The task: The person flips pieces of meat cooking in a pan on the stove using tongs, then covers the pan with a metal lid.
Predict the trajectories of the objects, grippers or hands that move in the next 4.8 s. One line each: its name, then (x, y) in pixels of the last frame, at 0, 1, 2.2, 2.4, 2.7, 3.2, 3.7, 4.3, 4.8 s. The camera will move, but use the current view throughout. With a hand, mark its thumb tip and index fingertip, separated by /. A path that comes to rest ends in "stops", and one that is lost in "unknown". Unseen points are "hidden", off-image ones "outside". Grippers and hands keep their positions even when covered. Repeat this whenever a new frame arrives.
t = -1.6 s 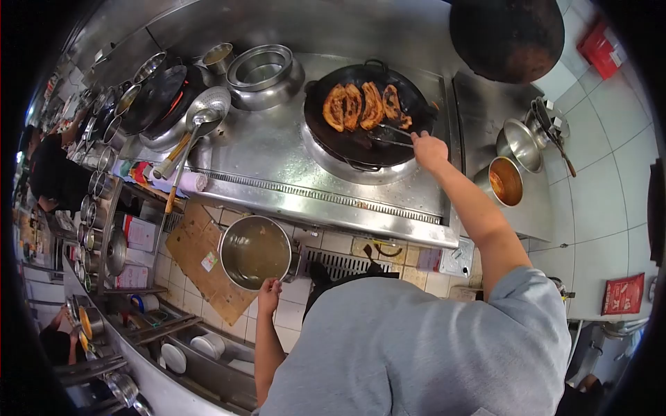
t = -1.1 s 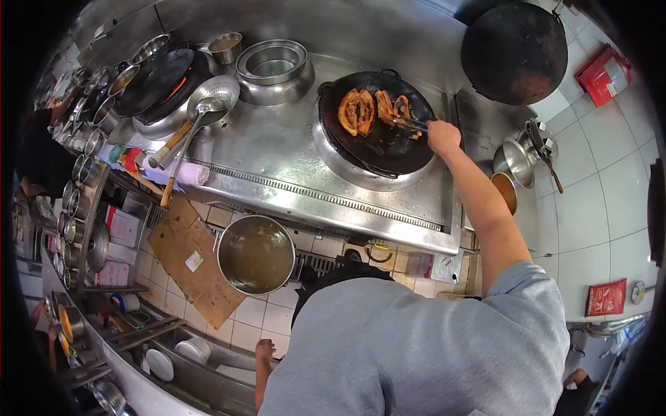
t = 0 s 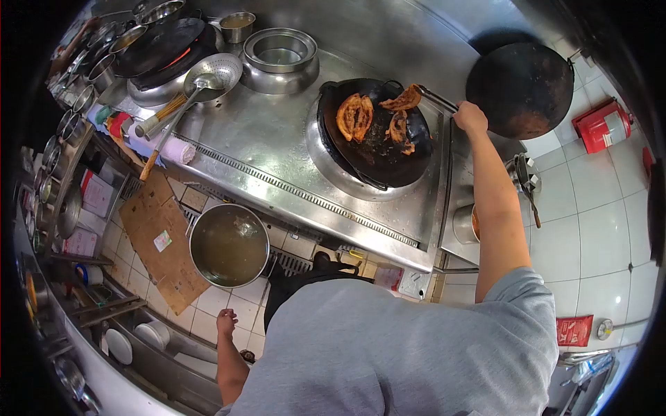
metal tongs: (437, 99) (417, 120) (381, 143) (380, 136) (412, 107) (413, 111) (400, 144) (399, 128) (422, 97)
curved golden pork belly slice: (347, 116) (347, 116) (347, 116) (348, 112) (369, 98) (368, 99) (351, 126) stops
browned pork belly slice: (363, 119) (363, 119) (363, 119) (363, 119) (363, 119) (363, 119) (363, 119) (367, 112) (383, 95)
thick golden pork belly slice: (403, 100) (384, 123) stops
left hand: (231, 310)/(232, 312) (216, 313)/(216, 314) (239, 325)/(240, 326) (238, 326)/(239, 327) (224, 310)/(225, 310) (229, 320)/(230, 320) (218, 312)/(218, 312) (226, 313)/(227, 313) (228, 320)/(229, 321)
right hand: (463, 115)/(461, 109) (437, 132)/(436, 130) (411, 153)/(406, 146) (406, 148)/(402, 145) (429, 125)/(431, 117) (433, 128)/(436, 118) (429, 159)/(425, 149) (431, 140)/(425, 130) (447, 114)/(444, 103)

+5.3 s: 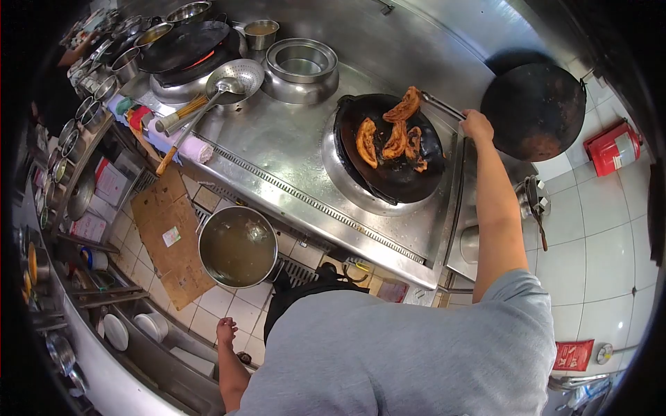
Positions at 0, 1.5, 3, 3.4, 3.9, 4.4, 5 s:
metal tongs: (443, 106) (446, 149) (406, 149) (414, 162) (413, 142) (434, 171) (460, 141)
browned pork belly slice: (404, 106) (409, 121) (386, 132) stops
thick golden pork belly slice: (396, 140) (396, 140) (407, 138) (410, 134) (405, 133) (399, 136) (399, 136)
charred pork belly slice: (414, 146) (414, 146) (414, 146) (414, 146) (414, 146) (414, 146) (428, 131)
left hand: (230, 319)/(231, 319) (234, 317)/(234, 317) (221, 293)/(221, 294) (229, 323)/(229, 323) (221, 309)/(220, 309) (232, 305)/(232, 305) (231, 310)/(232, 310)
right hand: (464, 123)/(467, 113) (457, 171)/(456, 166) (421, 159)/(421, 163) (438, 173)/(436, 172) (424, 163)/(425, 161) (450, 176)/(452, 177) (480, 156)/(478, 153)

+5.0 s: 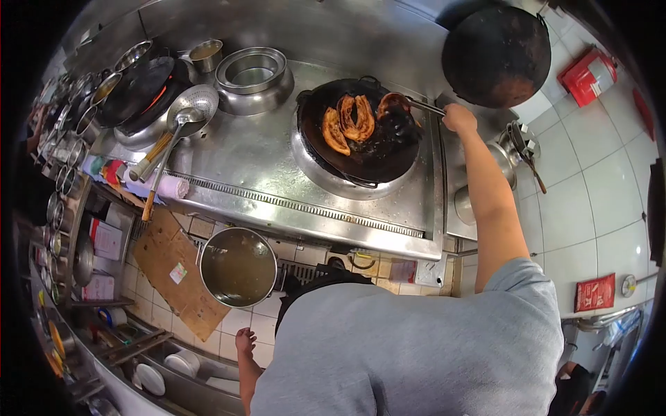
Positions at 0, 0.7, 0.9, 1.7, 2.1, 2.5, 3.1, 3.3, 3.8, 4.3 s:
metal tongs: (426, 106) (429, 100) (428, 95) (405, 134) (402, 131) (412, 123) (378, 134) (369, 146) (390, 122) (393, 113)
curved golden pork belly slice: (333, 131) (333, 131) (333, 131) (333, 131) (333, 131) (333, 131) (333, 131) (333, 131) (346, 112) (349, 108)
charred pork belly slice: (391, 104) (391, 103) (390, 104) (382, 128) (380, 129) (389, 128) stops
left hand: (248, 329)/(249, 328) (246, 328)/(247, 328) (246, 329)/(247, 329) (237, 325)/(238, 325) (244, 344)/(245, 343) (241, 323)/(241, 324) (240, 338)/(241, 337) (243, 339)/(243, 339) (237, 324)/(238, 325) (244, 336)/(244, 336)
right hand: (450, 116)/(447, 113) (453, 107)/(450, 103) (452, 102)/(449, 98) (432, 135)/(433, 133) (418, 142)/(425, 148) (429, 137)/(430, 134) (406, 141)/(404, 141) (395, 155)/(391, 147) (411, 130)/(411, 128) (417, 124)/(414, 120)

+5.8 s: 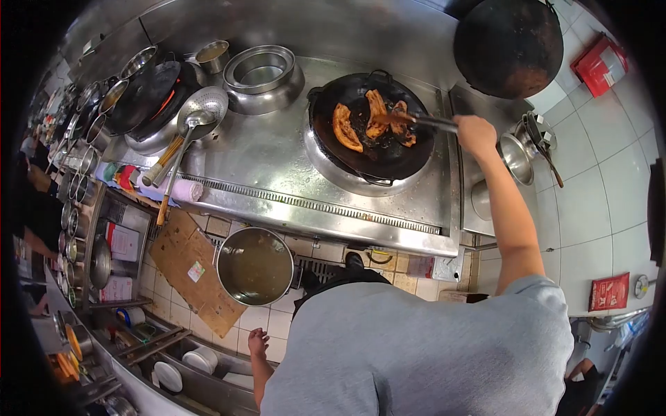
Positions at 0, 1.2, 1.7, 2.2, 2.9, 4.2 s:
metal tongs: (428, 122) (382, 117) (389, 112) (384, 113) (423, 151) (372, 113)
curved golden pork belly slice: (344, 128) (350, 124) (359, 115) (358, 117) stops
browned pork belly slice: (390, 120) (393, 154) (393, 154) (393, 154) (391, 150) (340, 107)
left hand: (260, 329)/(261, 329) (263, 345)/(263, 346) (253, 330)/(253, 330) (256, 331)/(256, 332) (258, 314)/(259, 315) (258, 332)/(259, 332)
right hand: (466, 130)/(459, 125) (403, 130)/(403, 131) (404, 126)/(403, 124) (400, 127)/(401, 124) (450, 143)/(449, 143) (402, 125)/(401, 112)

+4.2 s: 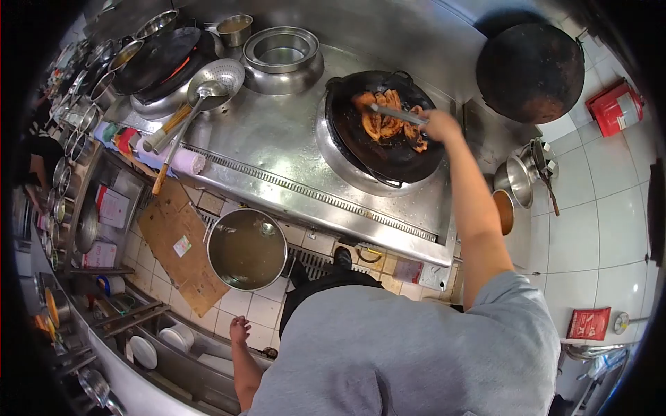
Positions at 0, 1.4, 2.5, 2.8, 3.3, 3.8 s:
metal tongs: (398, 113) (440, 123) (501, 227) stops
left hand: (242, 317)/(243, 317) (237, 313)/(237, 312) (247, 351)/(245, 350) (172, 359)/(163, 352) (93, 394)/(89, 393) unknown
right hand: (422, 130)/(422, 117) (452, 147)/(454, 147) (394, 232)/(388, 227) (193, 302)/(192, 301) (85, 312)/(84, 314) (80, 234)/(79, 231)

